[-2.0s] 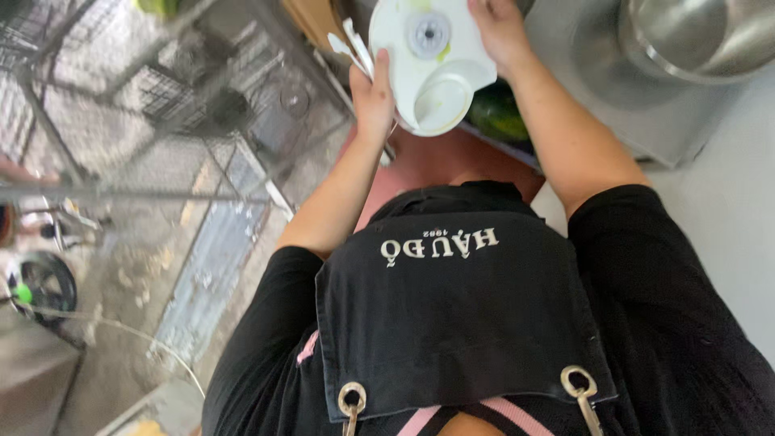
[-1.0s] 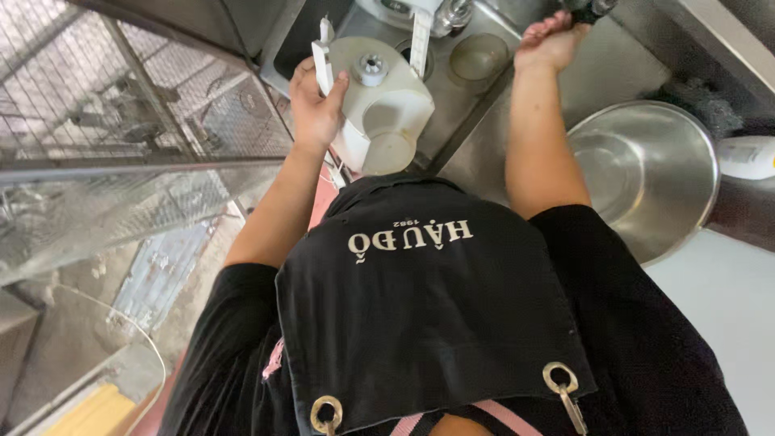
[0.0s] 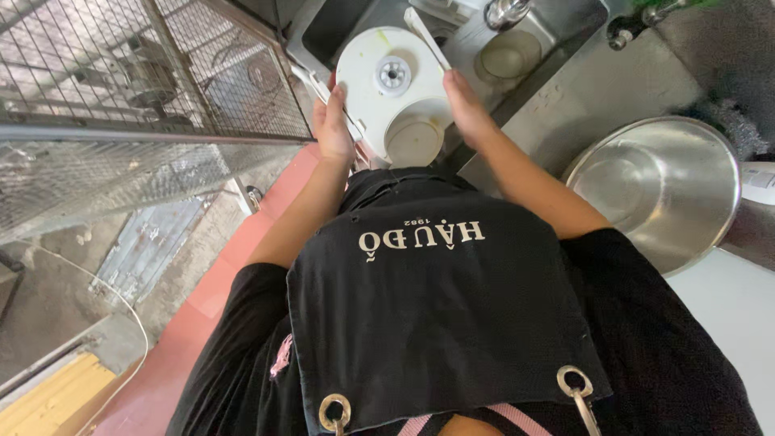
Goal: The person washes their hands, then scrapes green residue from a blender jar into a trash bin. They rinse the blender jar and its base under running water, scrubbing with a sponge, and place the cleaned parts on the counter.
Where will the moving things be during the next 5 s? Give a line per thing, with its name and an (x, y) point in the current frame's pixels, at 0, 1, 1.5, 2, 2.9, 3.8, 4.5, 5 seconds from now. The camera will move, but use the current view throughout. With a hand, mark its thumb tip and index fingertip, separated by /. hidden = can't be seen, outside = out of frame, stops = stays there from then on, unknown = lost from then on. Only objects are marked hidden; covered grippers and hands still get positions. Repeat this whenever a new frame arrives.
white juicer base: (395, 97) (406, 40) (440, 1) (431, 5) (408, 39) (396, 56) (400, 65) (407, 74)
chrome flexible faucet spray head: (505, 12) outside outside (477, 41) stops
left hand: (336, 72)/(330, 60) (367, 10)/outside outside outside outside outside (358, 9)/outside (384, 6)/outside
right hand: (453, 52)/(436, 54) outside outside outside (415, 14)/(427, 9) (402, 99)/(398, 74) (405, 23)/(408, 17) (400, 66)/(434, 13)

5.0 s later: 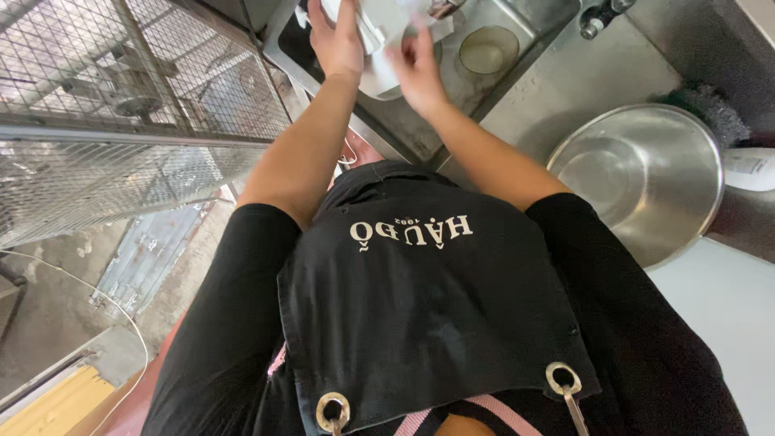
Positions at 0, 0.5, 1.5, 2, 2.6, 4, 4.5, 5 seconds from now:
white juicer base: (380, 42) (397, 38) (388, 76) (379, 83) (378, 88) (342, 42) (334, 21) (302, 45)
metal tap handle: (595, 22) (595, 22) (595, 22) (595, 22) (595, 22) hidden (607, 5) (607, 5)
left hand: outside outside outside/(381, 30) (345, 4)/(353, 29) (348, 40)/(328, 19) (355, 39)/outside (342, 54)/outside (328, 82)/(211, 14)
right hand: (370, 31)/outside outside (393, 4)/outside (411, 25)/(400, 20) (410, 17)/(401, 14) unknown

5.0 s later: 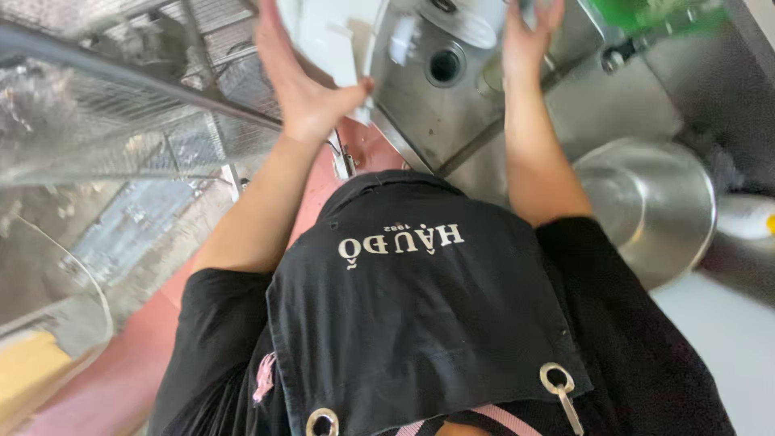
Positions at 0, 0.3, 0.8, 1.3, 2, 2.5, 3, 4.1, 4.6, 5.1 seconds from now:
white juicer base: (343, 46) (329, 112) outside outside outside outside outside outside hidden hidden
left hand: (359, 83)/(270, 5) (254, 156)/(280, 123) outside/(171, 429) outside outside outside unknown

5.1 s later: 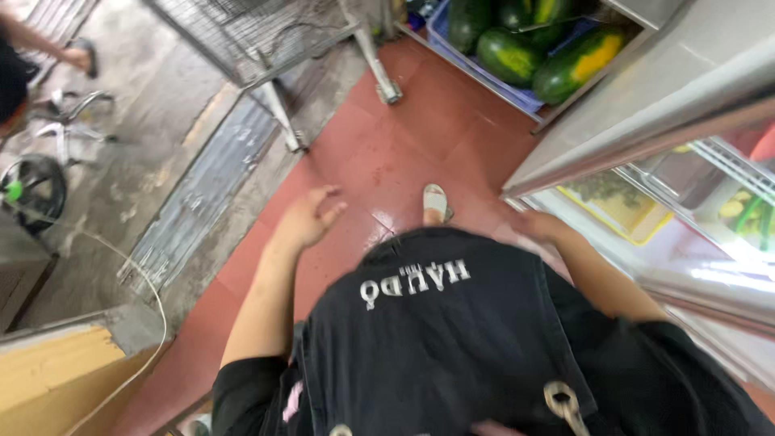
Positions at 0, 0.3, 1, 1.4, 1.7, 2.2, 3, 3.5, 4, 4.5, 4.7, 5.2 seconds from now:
left hand: (339, 211)/(331, 193) (324, 185)/(310, 176) outside outside outside outside outside outside outside outside outside outside
right hand: (501, 221)/(508, 213) (476, 73)/(476, 71) outside outside outside outside outside outside outside outside unknown

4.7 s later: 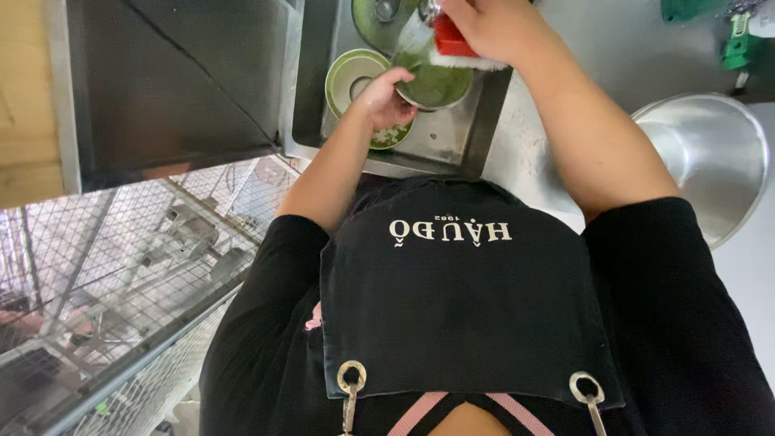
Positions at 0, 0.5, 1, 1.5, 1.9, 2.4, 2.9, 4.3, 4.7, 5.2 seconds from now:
red scrub brush: (474, 58) (472, 88) (467, 39) (472, 47) (474, 57) (427, 111) (440, 92) (417, 62) (456, 30) (441, 43)
round metal juicer strainer basket: (434, 73) (396, 14) (427, 58) (417, 24) (411, 25) (414, 17) (399, 70) (416, 10) (416, 11) (415, 27)
chrome flexible faucet spray head: (437, 11) (441, 4) outside (414, 7) (414, 0) (434, 21) stops
left hand: (419, 63)/(429, 71) (402, 13)/outside (395, 12)/(431, 15) outside outside outside (387, 19)/(387, 65) outside outside (403, 29)/outside

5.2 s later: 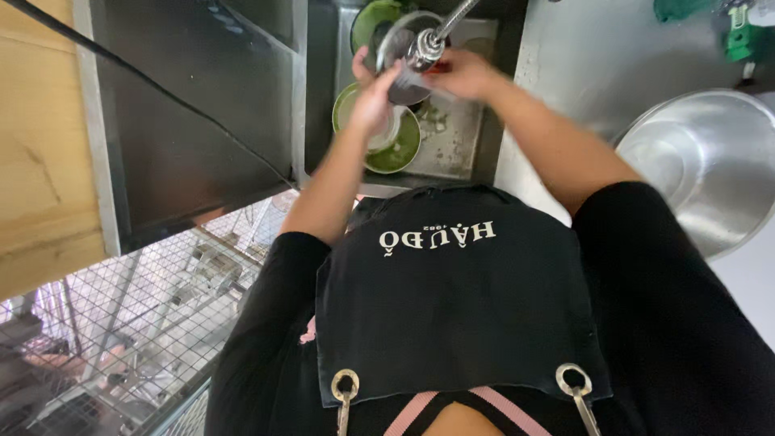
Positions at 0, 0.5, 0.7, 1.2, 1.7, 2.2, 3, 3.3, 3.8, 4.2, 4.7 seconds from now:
red scrub brush: (436, 68) (422, 32) (419, 49) (413, 87) (429, 83) (404, 91) (430, 77) (435, 80) (445, 77) (418, 42) (411, 37)
round metal juicer strainer basket: (409, 56) (396, 52) (399, 56) (402, 52) (408, 88) (399, 53) (409, 80) (405, 62) (412, 65) (404, 87) (405, 80)
left hand: (398, 59)/(366, 34) (396, 64)/(368, 15) (385, 53)/(365, 28) (387, 48)/(369, 28) (411, 76)/(382, 23) (391, 56)/(370, 27) (416, 68)/(391, 23) (397, 60)/(376, 28) (393, 102)/(398, 87) (367, 42)/(386, 83) (367, 34)/(393, 62)
right hand: (416, 77)/(407, 65) (410, 76)/(406, 55) (401, 84)/(407, 79) (398, 86)/(404, 78) (421, 80)/(424, 65) (401, 95)/(409, 88) (424, 77)/(425, 61) (404, 90)/(414, 78) (421, 66)/(419, 57) (412, 72)/(413, 52) (410, 66)/(411, 38)

